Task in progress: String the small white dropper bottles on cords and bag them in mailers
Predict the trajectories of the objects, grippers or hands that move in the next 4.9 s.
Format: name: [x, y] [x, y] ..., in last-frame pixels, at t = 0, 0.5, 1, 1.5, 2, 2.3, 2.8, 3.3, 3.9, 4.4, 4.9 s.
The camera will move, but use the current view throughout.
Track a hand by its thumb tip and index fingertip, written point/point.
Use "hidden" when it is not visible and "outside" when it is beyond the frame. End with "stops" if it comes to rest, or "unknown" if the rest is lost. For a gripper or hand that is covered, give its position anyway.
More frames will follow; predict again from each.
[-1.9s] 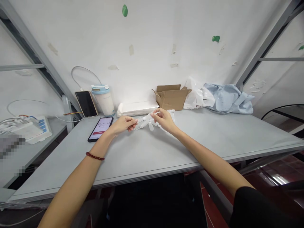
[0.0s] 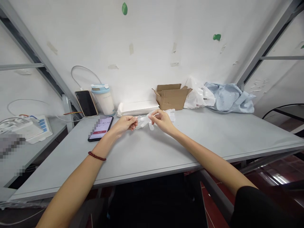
left hand: [140, 117]/[137, 124] [139, 116]/[137, 123] [141, 118]/[139, 124] [140, 114]/[139, 121] [143, 119]/[139, 124] [143, 122]/[140, 127] [126, 121]/[125, 126] [136, 121]/[137, 118] [139, 118]/[142, 118] [139, 116]/[141, 117] [140, 116]/[139, 117]
right hand: [149, 116]/[152, 117] [146, 120]/[151, 122] [148, 120]/[151, 123] [149, 115]/[153, 119] [149, 116]/[152, 120] [153, 111]/[154, 113] [144, 129]/[141, 123] [145, 129]/[144, 126] [147, 125]/[141, 116] [152, 123]/[143, 118] [147, 120]/[143, 122]

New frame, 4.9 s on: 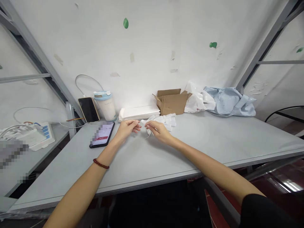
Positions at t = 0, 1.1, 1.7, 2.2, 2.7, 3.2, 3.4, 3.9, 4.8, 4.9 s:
left hand: [141, 121]/[141, 123] [143, 125]/[142, 126] [144, 126]/[142, 128] [143, 125]/[141, 128] [144, 125]/[141, 129] [143, 124]/[141, 128] [144, 125]/[141, 128] stops
right hand: [148, 125]/[144, 128] [153, 121]/[149, 121] [153, 122]/[149, 122] [153, 121]/[149, 121] [153, 121]/[149, 123] [153, 120]/[150, 122] [153, 119]/[150, 122] [153, 120]/[149, 122] [151, 125]/[147, 128] [151, 124]/[147, 127]

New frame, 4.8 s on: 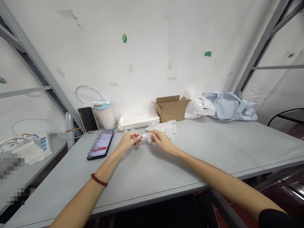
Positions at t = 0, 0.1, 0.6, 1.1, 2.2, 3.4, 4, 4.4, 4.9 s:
left hand: [144, 136]/[142, 138] [143, 136]/[142, 138] [143, 136]/[141, 139] [133, 133]/[131, 136] [140, 136]/[137, 143] [144, 140]/[143, 143] [144, 137]/[142, 140] stops
right hand: [151, 133]/[147, 136] [151, 132]/[147, 135] [151, 130]/[147, 133] [150, 136]/[145, 126] [151, 138]/[143, 137] [149, 134]/[147, 136] [149, 136]/[147, 138] stops

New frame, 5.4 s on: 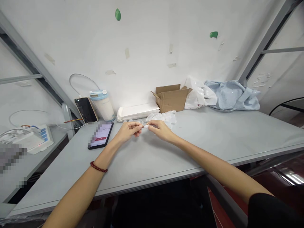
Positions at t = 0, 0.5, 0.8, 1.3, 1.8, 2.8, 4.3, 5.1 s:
bunch of small white dropper bottles on a cord: [145, 125] [145, 126] [143, 127] [144, 128] [152, 124] [147, 124] stops
left hand: [144, 127]/[142, 131] [144, 127]/[143, 127] [143, 127]/[142, 129] [145, 126]/[141, 132] [128, 122]/[130, 123] [141, 122]/[140, 121] [143, 126]/[142, 129] [141, 124]/[141, 126]
right hand: [148, 126]/[147, 131] [147, 126]/[145, 130] [146, 127]/[145, 131] [145, 128]/[144, 131] [152, 127]/[152, 125] [150, 119]/[148, 120] stops

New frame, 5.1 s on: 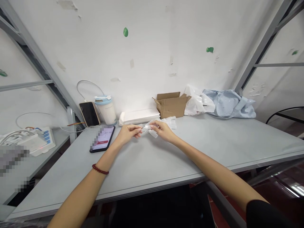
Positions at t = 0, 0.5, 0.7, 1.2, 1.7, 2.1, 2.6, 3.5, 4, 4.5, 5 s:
left hand: [143, 129]/[142, 131] [143, 129]/[143, 131] [143, 130]/[143, 131] [144, 132]/[145, 135] [145, 134]/[145, 137] [142, 125]/[142, 132] [147, 133]/[144, 139] [144, 130]/[142, 135] [148, 134]/[145, 138] [146, 132]/[145, 135] [146, 132]/[144, 135]
right hand: [151, 126]/[148, 127] [151, 126]/[149, 127] [151, 126]/[149, 128] [151, 131]/[148, 131] [150, 132]/[147, 132] [149, 130]/[146, 129] [150, 133]/[147, 133] [150, 130]/[147, 129] stops

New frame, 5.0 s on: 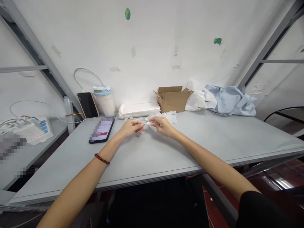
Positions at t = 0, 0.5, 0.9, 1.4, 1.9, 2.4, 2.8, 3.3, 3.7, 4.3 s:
left hand: [146, 124]/[144, 128] [142, 123]/[139, 126] [128, 121]/[127, 123] [130, 119]/[130, 122] [140, 121]/[139, 123] [144, 124]/[142, 127] stops
right hand: [151, 123]/[148, 122] [150, 126]/[148, 121] [152, 129]/[150, 125] [152, 131]/[151, 126] [154, 121]/[152, 121] [154, 117]/[153, 121] stops

